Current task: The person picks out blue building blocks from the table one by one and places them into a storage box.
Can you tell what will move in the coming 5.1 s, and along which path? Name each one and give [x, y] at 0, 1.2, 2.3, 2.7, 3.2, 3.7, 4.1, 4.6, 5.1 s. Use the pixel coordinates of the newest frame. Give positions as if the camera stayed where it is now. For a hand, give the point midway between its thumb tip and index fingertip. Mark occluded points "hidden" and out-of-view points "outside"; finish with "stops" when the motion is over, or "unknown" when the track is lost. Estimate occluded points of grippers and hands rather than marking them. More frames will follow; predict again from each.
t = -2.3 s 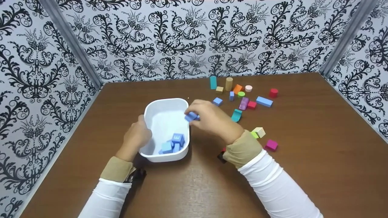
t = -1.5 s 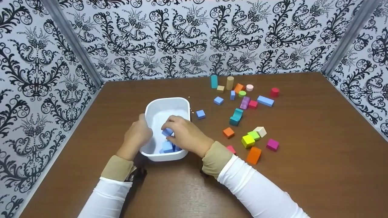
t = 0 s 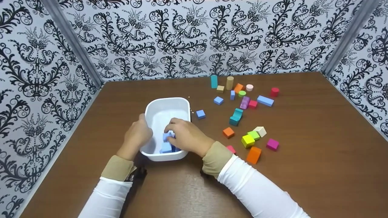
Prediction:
blue square block: [201, 114] hidden [199, 119] [200, 121] [200, 121] [196, 114] [185, 115] [171, 123] [170, 129]
right hand: [167, 138] [187, 107] [198, 122] [200, 124] [200, 123] [194, 118] [182, 119] [169, 126] [169, 131]

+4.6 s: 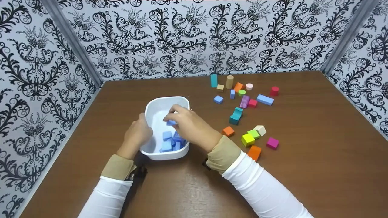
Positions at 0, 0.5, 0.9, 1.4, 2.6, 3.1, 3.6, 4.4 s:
blue square block: [171, 122] [170, 128] [172, 126] [174, 126] hidden hidden [179, 127] [179, 127]
right hand: [169, 125] [169, 130] [172, 128] [173, 128] [169, 133] [169, 132] [176, 117] [205, 101]

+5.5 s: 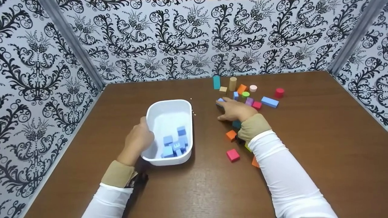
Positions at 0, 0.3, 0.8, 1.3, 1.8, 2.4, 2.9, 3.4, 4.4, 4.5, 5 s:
blue square block: [220, 102] [220, 105] [222, 110] [220, 115] [218, 112] [206, 108] [190, 114] [178, 129] [178, 134] stops
right hand: [219, 111] [219, 113] [223, 118] [220, 117] [217, 115] [206, 112] [190, 117] [178, 132] [177, 139] stops

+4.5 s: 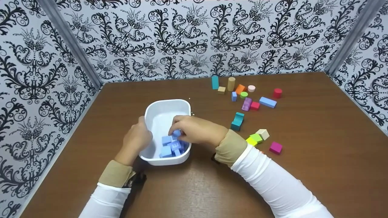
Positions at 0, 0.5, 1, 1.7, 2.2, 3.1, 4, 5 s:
right hand: [175, 139] [175, 139] [175, 140] [177, 128] [206, 98] [260, 96] [263, 106] [267, 103]

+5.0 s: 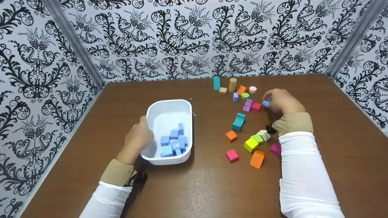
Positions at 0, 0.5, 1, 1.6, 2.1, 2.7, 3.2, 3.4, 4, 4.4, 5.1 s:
long blue rectangular block: [268, 105] [258, 98] [241, 96] [222, 104] [204, 114] [184, 126] [178, 135] stops
right hand: [269, 104] [257, 99] [237, 99] [219, 107] [201, 119] [180, 130] [176, 138] [176, 139] [178, 139] [178, 138] [178, 136]

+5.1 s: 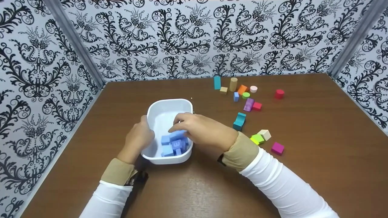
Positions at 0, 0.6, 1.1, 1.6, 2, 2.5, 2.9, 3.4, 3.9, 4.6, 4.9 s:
small narrow blue block: [236, 97] [236, 97] [236, 97] [236, 97] [236, 97] [234, 101] [235, 105] [233, 98] [216, 101] [181, 124] [173, 128]
right hand: [178, 135] [181, 135] [201, 107] [233, 90] [236, 94] [232, 103] [236, 108] [233, 102] [215, 105] [181, 127] [172, 132]

